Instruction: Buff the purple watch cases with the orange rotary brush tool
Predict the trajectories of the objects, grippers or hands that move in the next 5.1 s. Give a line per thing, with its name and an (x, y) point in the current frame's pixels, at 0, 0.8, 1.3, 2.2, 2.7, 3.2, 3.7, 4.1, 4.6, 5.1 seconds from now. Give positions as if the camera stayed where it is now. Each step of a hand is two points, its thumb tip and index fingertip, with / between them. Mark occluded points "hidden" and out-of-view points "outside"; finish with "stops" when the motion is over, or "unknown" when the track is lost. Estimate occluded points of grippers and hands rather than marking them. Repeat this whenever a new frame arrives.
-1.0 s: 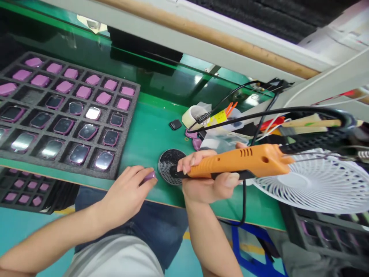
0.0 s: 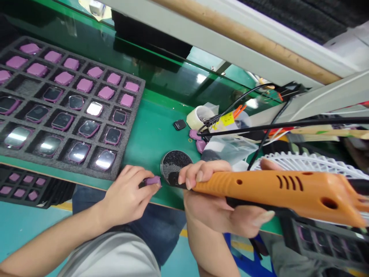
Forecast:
orange rotary tool: (271, 192) (235, 184) (225, 185) (244, 169) (251, 184) (234, 183) (220, 187) (284, 193) (276, 187) (258, 187)
purple watch case: (152, 181) (151, 182) (151, 182) (154, 183) (152, 181) (152, 182) (151, 181) (158, 180) (159, 181) (155, 186)
left hand: (153, 189)/(160, 185) (152, 190)/(159, 186) (152, 189)/(160, 186) (152, 191)/(157, 184) (158, 194)/(159, 187) (158, 193)/(159, 186) (158, 193)/(158, 187) (164, 188)/(166, 181) (164, 188)/(169, 187) (156, 193)/(157, 186)
right hand: (276, 216)/(256, 158) (231, 208)/(191, 170) (212, 204)/(180, 176) (247, 179)/(230, 154) (266, 212)/(228, 162) (237, 209)/(213, 163) (222, 219)/(203, 166) (298, 209)/(260, 168) (274, 194)/(253, 167) (261, 202)/(237, 170)

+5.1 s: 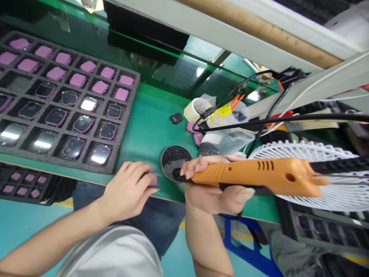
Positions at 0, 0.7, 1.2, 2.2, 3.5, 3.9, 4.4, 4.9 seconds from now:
orange rotary tool: (251, 173) (257, 177) (271, 195) (229, 183) (253, 176) (253, 177) (254, 178) (261, 194)
left hand: (154, 186)/(154, 179) (152, 185)/(158, 180) (154, 187)/(160, 182) (155, 187)/(160, 183) (153, 189)/(158, 183) (156, 191)/(159, 184) stops
right hand: (253, 187)/(231, 158) (254, 191)/(233, 159) (289, 221)/(244, 167) (228, 207)/(209, 163) (254, 190)/(225, 157) (256, 193)/(226, 158) (256, 195)/(226, 159) (307, 216)/(238, 168)

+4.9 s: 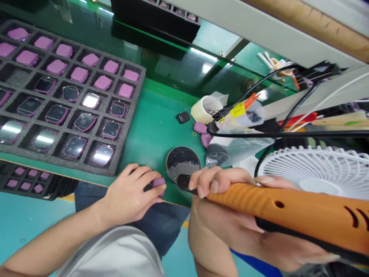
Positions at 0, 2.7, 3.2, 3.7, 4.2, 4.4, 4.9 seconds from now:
orange rotary tool: (294, 215) (252, 186) (281, 189) (275, 187) (303, 214) (285, 208) (264, 200)
purple watch case: (157, 182) (14, 76) stops
purple watch case: hidden outside (130, 167) (153, 178) (156, 181) stops
left hand: (161, 196)/(163, 188) (11, 60)/outside (127, 176)/(142, 168) (156, 189)/(162, 181) (162, 190)/(165, 185) stops
right hand: (363, 253)/(263, 181) (263, 205)/(246, 162) (290, 212)/(263, 166) (279, 207)/(252, 165) (346, 265)/(280, 179) (321, 258)/(263, 176) (327, 264)/(244, 169)

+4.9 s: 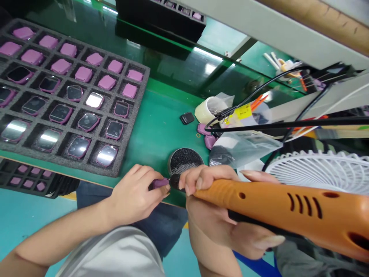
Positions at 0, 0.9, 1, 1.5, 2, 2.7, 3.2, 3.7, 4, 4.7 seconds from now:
orange rotary tool: (277, 209) (261, 203) (261, 205) (259, 204) (299, 203) (311, 231) (295, 226) (282, 222) (273, 227) (303, 213)
left hand: (166, 191)/(167, 188) (167, 190)/(167, 188) (167, 191)/(168, 188) (167, 191)/(168, 188) (164, 196)/(167, 186) (167, 200)/(169, 191) (168, 200)/(170, 191) (168, 200)/(169, 192) (169, 201)/(169, 192) (164, 197)/(165, 190)
right hand: outside/(254, 175) (306, 254)/(238, 170) (303, 253)/(235, 170) (284, 257)/(230, 175) (316, 234)/(261, 172) outside/(274, 192) outside/(258, 188) (330, 272)/(246, 186) (303, 263)/(232, 189) (319, 242)/(258, 181)

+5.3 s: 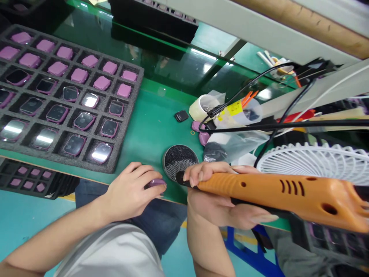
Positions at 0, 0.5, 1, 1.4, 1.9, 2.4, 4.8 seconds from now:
orange rotary tool: (274, 194) (286, 222) (264, 211) (252, 211) (246, 207) (233, 205) (267, 204)
right hand: (279, 220)/(239, 169) (322, 261)/(252, 188) (296, 246)/(229, 182) (255, 233)/(222, 180) (261, 243)/(216, 179) (245, 233)/(210, 177) (279, 228)/(213, 184)

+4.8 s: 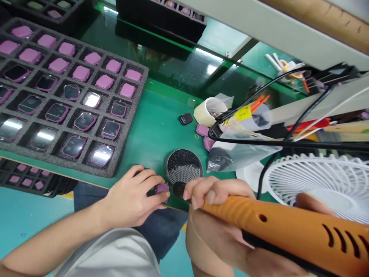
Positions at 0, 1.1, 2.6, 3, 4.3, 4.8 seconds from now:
orange rotary tool: (291, 231) hidden (313, 226) (308, 226) hidden hidden
purple watch case: (161, 189) (161, 189) (162, 192) (162, 192) outside hidden
left hand: (164, 203)/(169, 194) (166, 202)/(169, 194) (159, 198)/(163, 192) (160, 196)/(162, 191) (10, 61)/(4, 53) unknown

